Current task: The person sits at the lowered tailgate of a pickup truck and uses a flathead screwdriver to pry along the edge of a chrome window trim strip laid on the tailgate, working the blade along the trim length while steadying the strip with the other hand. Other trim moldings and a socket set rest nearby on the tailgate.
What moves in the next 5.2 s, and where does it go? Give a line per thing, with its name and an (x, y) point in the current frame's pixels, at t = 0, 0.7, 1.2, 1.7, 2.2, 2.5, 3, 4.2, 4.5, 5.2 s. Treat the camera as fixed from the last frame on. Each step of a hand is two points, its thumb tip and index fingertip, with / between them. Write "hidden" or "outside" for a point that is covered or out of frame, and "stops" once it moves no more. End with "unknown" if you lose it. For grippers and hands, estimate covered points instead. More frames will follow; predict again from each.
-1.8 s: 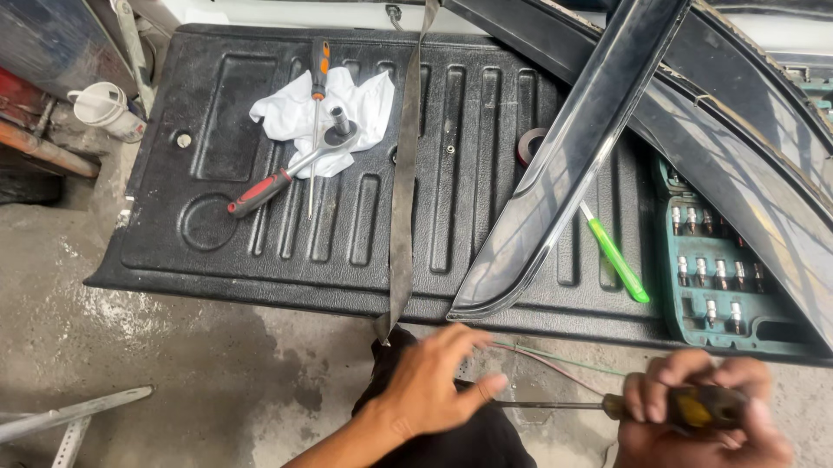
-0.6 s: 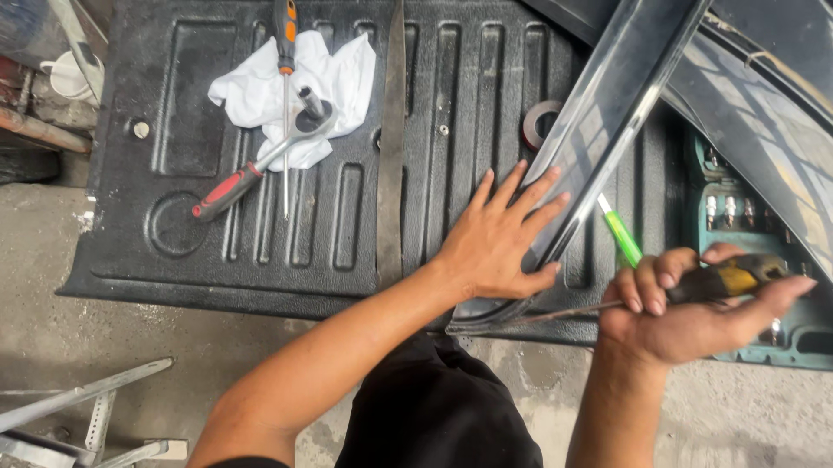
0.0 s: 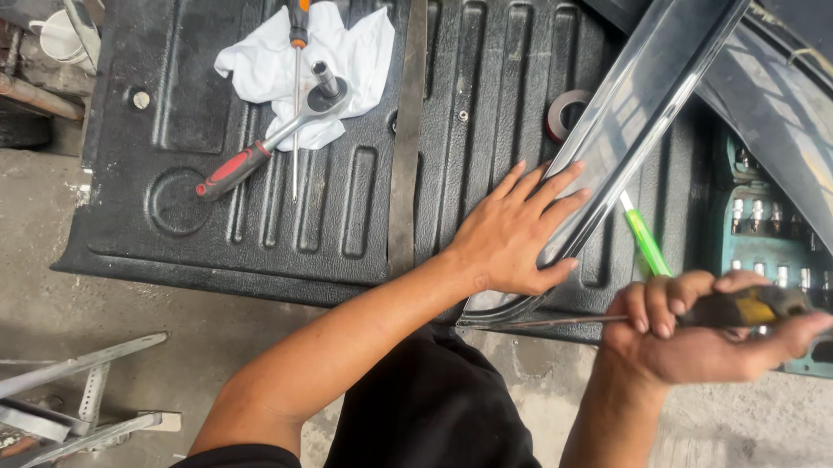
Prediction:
black and yellow flathead screwdriver: (648, 316) (646, 311) (655, 325) (643, 331) (662, 373) (683, 390) (681, 389) (641, 361) (666, 382) (642, 373)
dark window visor with chrome trim: (614, 130) (607, 140) (602, 144) (597, 131) (604, 110) (603, 101) (606, 101) (621, 104) (624, 99) (621, 97)
left hand: (571, 266)/(583, 189) (572, 266)/(584, 191) (573, 266)/(584, 192) (567, 264)/(582, 183) (561, 262)/(574, 177) (558, 264)/(572, 172) (563, 261)/(578, 174) stops
right hand: (823, 353)/(715, 301) (797, 342)/(717, 291) (815, 361)/(726, 317) (825, 410)/(735, 331) (832, 426)/(722, 354) outside/(756, 372) (821, 461)/(708, 369) outside/(726, 363) outside/(741, 376) outside/(724, 389)

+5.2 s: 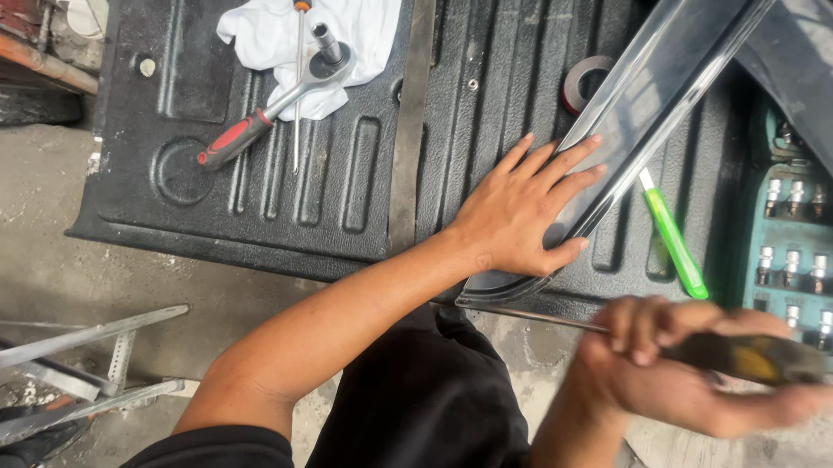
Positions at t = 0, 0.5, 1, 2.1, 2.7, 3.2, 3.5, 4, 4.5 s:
black and yellow flathead screwdriver: (644, 341) (649, 359) (646, 362) (649, 380) (607, 360) (590, 355) (604, 378) (629, 395) (621, 405)
left hand: (580, 244)/(598, 164) (581, 245)/(599, 165) (580, 244)/(597, 165) (576, 244)/(596, 167) (575, 244)/(592, 167) (577, 242)/(593, 165) (577, 245)/(595, 167) (562, 204)/(560, 154) (458, 295)/(444, 295)
right hand: (807, 429)/(712, 353) (804, 451)/(713, 367) outside/(729, 370) outside/(715, 387) outside/(681, 377) (748, 453)/(670, 357) outside/(680, 386) outside/(691, 394) (742, 435)/(656, 395)

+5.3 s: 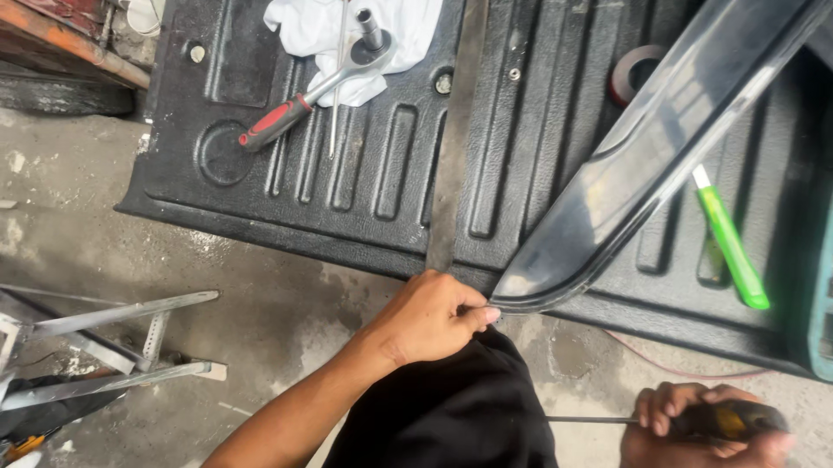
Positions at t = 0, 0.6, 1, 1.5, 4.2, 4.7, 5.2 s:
black and yellow flathead screwdriver: (657, 420) (635, 426) (657, 428) (647, 418) hidden hidden hidden
dark window visor with chrome trim: (677, 117) (671, 126) (673, 114) (652, 129) (532, 204) (521, 213) (544, 212)
left hand: (491, 312)/(482, 316) (520, 312)/(468, 321) (507, 297)/(475, 318) (479, 290)/(483, 312) (529, 183)/(504, 150) (550, 122)/(496, 42) (568, 136)/(559, 87)
right hand: (787, 441)/(703, 413) (751, 457)/(678, 421) (748, 432)/(705, 424) (698, 396)/(689, 397) (606, 301)/(635, 283) unknown

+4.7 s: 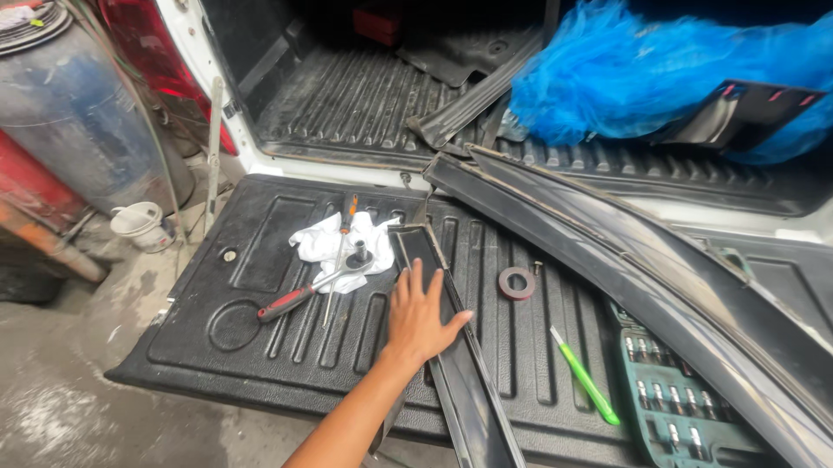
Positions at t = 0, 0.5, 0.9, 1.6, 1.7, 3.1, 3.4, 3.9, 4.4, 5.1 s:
black and yellow flathead screwdriver: hidden hidden outside (512, 435) (513, 438) (539, 418) (535, 401) (540, 385) (528, 349) (542, 384)
dark window visor with chrome trim: (458, 377) (474, 377) (490, 384) (479, 387) (481, 387) (487, 393) (487, 393) (486, 389) stops
left hand: (469, 314)/(434, 269) (481, 324)/(472, 295) (498, 346)/(485, 309) (491, 370)/(487, 333) (491, 370)/(487, 332) (506, 390)/(494, 323) stops

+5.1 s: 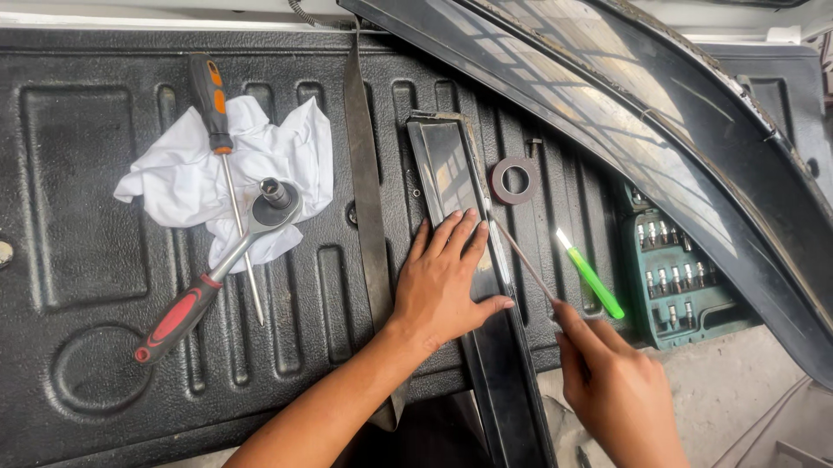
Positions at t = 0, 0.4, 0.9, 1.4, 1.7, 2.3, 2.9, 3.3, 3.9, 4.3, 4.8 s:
black and yellow flathead screwdriver: (554, 302) (552, 283) (553, 281) (559, 288) (557, 287) (554, 277) (558, 284) (558, 271) (562, 271) (569, 269) (560, 271)
right hand: (560, 330)/(556, 295) (563, 322)/(557, 287) (563, 318)/(557, 284) (565, 316)/(560, 284) (570, 324)/(565, 292) (565, 316)/(561, 286) (566, 317)/(562, 285) (569, 310)/(563, 278) (574, 309)/(568, 278) (580, 305)/(577, 271) (572, 307)/(569, 276)

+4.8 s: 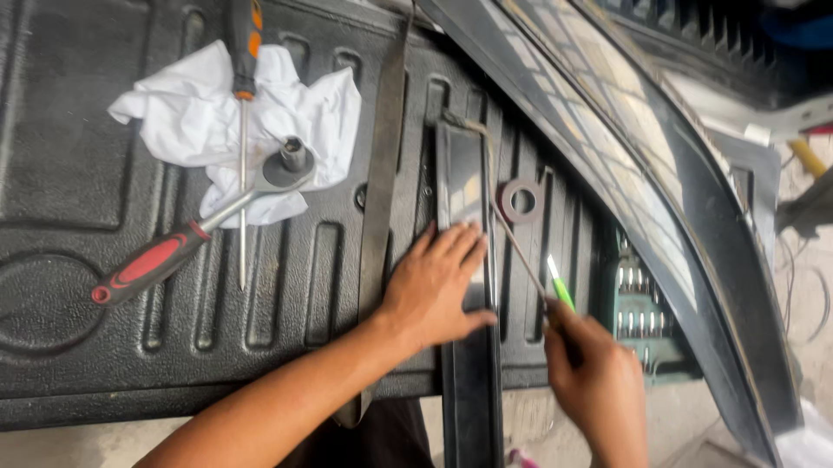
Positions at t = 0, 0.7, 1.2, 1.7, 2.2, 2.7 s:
black and yellow flathead screwdriver: (545, 299) (547, 318) (545, 313) (544, 304) (547, 312) (548, 335)
right hand: (551, 336)/(552, 306) (550, 344)/(552, 311) (548, 345)/(552, 315) (548, 341)/(550, 307) (549, 338)/(553, 306) (546, 362)/(563, 338)

